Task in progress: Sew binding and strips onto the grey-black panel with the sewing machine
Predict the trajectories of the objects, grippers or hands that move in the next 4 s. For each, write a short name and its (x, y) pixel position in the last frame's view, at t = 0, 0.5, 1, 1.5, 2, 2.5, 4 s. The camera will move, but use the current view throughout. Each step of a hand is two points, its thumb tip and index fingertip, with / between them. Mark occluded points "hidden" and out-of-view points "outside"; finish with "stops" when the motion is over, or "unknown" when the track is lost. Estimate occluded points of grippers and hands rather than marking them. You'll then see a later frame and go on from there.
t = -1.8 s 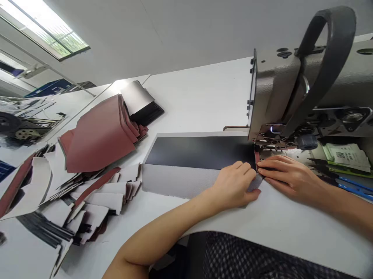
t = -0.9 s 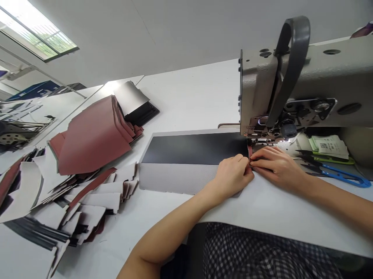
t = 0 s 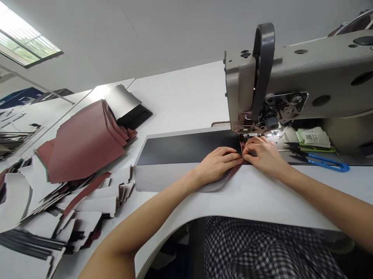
grey-black panel with red edge: (188, 161) (189, 160) (190, 152) (191, 146) (191, 145) (192, 146) (188, 182)
left hand: (234, 165)/(245, 162) (233, 165)/(242, 162) (231, 153)/(241, 151) (232, 148)/(239, 145) (231, 144)/(239, 144) (232, 143)/(239, 143) (237, 151)/(241, 145)
right hand: (244, 153)/(245, 158) (254, 163)/(243, 160) (251, 152)/(241, 151) (249, 150)/(241, 145) (249, 150)/(241, 144) (248, 149)/(241, 143) (247, 152)/(244, 152)

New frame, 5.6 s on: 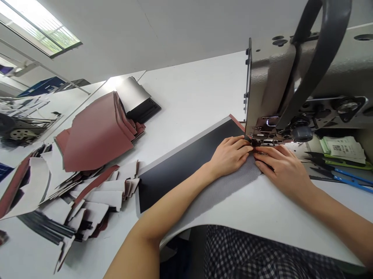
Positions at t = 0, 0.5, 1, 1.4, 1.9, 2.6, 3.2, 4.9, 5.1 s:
grey-black panel with red edge: (197, 172) (198, 165) (198, 167) (199, 152) (201, 145) (201, 146) (216, 201) (224, 183) (223, 188)
left hand: (249, 153)/(252, 149) (250, 169)/(260, 167) (246, 171)/(254, 169) (243, 153)/(252, 153) (242, 144)/(251, 143) (244, 143)/(252, 142) (251, 159)/(250, 149) (209, 178)/(216, 170) (271, 210)/(270, 193)
right hand: (259, 161)/(253, 157) (274, 159)/(262, 162) (268, 167)/(254, 169) (267, 162)/(253, 153) (266, 161)/(254, 154) (266, 162)/(253, 157) (265, 162)/(255, 156) (306, 140)/(303, 144) (290, 194)/(283, 194)

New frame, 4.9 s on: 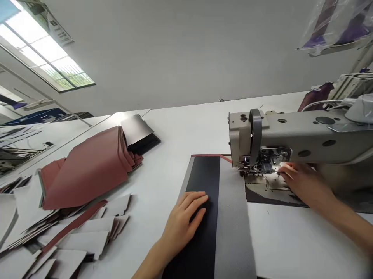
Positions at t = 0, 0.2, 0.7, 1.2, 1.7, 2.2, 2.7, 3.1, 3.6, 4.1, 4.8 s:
grey-black panel with red edge: (217, 211) (216, 215) (216, 215) (217, 214) (216, 216) (217, 218) (218, 211) (216, 208) (217, 208) (216, 206) (217, 192)
small black strip loop: hidden (259, 209) (255, 221) (249, 201) (248, 195) (249, 195) (247, 185) (248, 179) (248, 179) (246, 178) hidden
left hand: (204, 207)/(210, 200) (256, 232)/(256, 219) (256, 226)/(256, 220) (244, 203)/(247, 200) (239, 208)/(246, 199) (238, 208)/(245, 201) (238, 198)/(244, 191) (238, 190)/(243, 185) (238, 191)/(243, 185) (237, 189)/(243, 183) (234, 174)/(239, 173)
right hand: (279, 169)/(280, 173) (272, 218)/(266, 218) (264, 234)/(259, 209) (253, 201)/(257, 210) (248, 187)/(252, 198) (251, 194)/(246, 190) (257, 191)/(244, 188) (267, 180)/(262, 177) (277, 183)/(270, 182) (252, 190)/(245, 186) (253, 189)/(245, 184)

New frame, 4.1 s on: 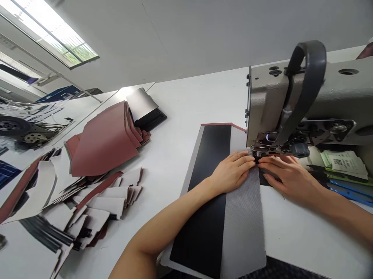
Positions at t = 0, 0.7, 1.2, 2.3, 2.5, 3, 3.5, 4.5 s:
grey-black panel with red edge: (224, 187) (226, 173) (227, 173) (225, 174) (225, 174) (226, 172) (226, 162) (226, 162)
white printed label: hidden hidden (306, 158) (247, 163) (251, 164) (254, 160) (252, 156) (247, 148)
left hand: (249, 171)/(255, 165) (246, 155)/(252, 154) (246, 161)/(251, 157) (248, 161)/(247, 157) (250, 164)/(250, 165) (253, 170)/(255, 163) (253, 164)/(252, 159) (276, 200)/(282, 182)
right hand: (266, 174)/(257, 168) (268, 172)/(258, 166) (316, 168)/(305, 159) (276, 181)/(268, 179) (270, 179)/(262, 178) (265, 177)/(258, 167) (262, 178)/(255, 166) (287, 192)/(285, 194)

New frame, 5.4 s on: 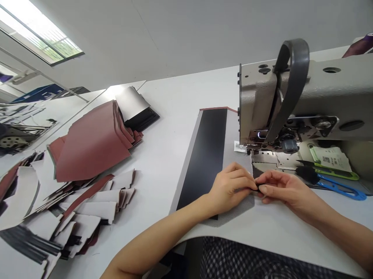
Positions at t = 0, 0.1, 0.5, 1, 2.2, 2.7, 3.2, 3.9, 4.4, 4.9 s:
grey-black panel with red edge: (220, 159) (220, 159) (219, 159) (220, 158) (223, 144) (220, 145) (220, 149) (220, 148) (223, 146) (218, 147)
white printed label: (240, 146) (240, 146) (240, 146) (240, 146) (237, 133) stops
small black strip loop: (258, 187) (256, 180) (252, 160) (251, 160) hidden hidden hidden hidden hidden hidden
left hand: (255, 187)/(257, 192) (252, 179)/(254, 183) (238, 161)/(244, 159) (249, 179)/(249, 165) (243, 154)/(245, 150) (199, 140)/(203, 130) (185, 177)/(188, 166) (185, 179)/(190, 166) (186, 181)/(191, 169) (186, 182)/(195, 175)
right hand: (260, 187)/(257, 186) (258, 183)/(259, 182) (255, 157)/(252, 159) (254, 157)/(252, 158) (264, 164)/(254, 163) (293, 162)/(283, 156) unknown

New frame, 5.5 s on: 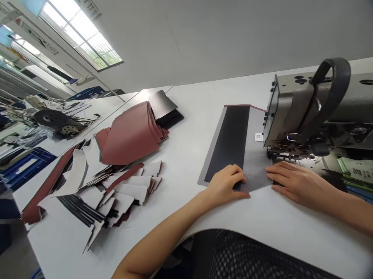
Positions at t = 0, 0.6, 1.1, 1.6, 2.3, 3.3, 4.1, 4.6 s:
grey-black panel with red edge: (241, 146) (241, 146) (241, 145) (240, 145) (241, 138) (243, 134) (226, 172) (225, 179)
white printed label: (259, 137) (259, 137) (259, 137) (259, 137) (259, 137) (259, 124) (231, 141) (230, 146)
left hand: (250, 199)/(244, 185) (249, 193)/(243, 188) (244, 181)/(247, 186) (251, 182)/(263, 179) (254, 170)/(265, 173) (252, 157)/(265, 161) (262, 174)/(272, 166) (267, 180)/(270, 165)
right hand: (275, 183)/(267, 177) (277, 180)/(270, 179) (269, 175)/(271, 180) (280, 175)/(272, 175) (283, 172)/(267, 166) (281, 166)/(270, 161) (285, 177)/(278, 169) (282, 186)/(276, 177)

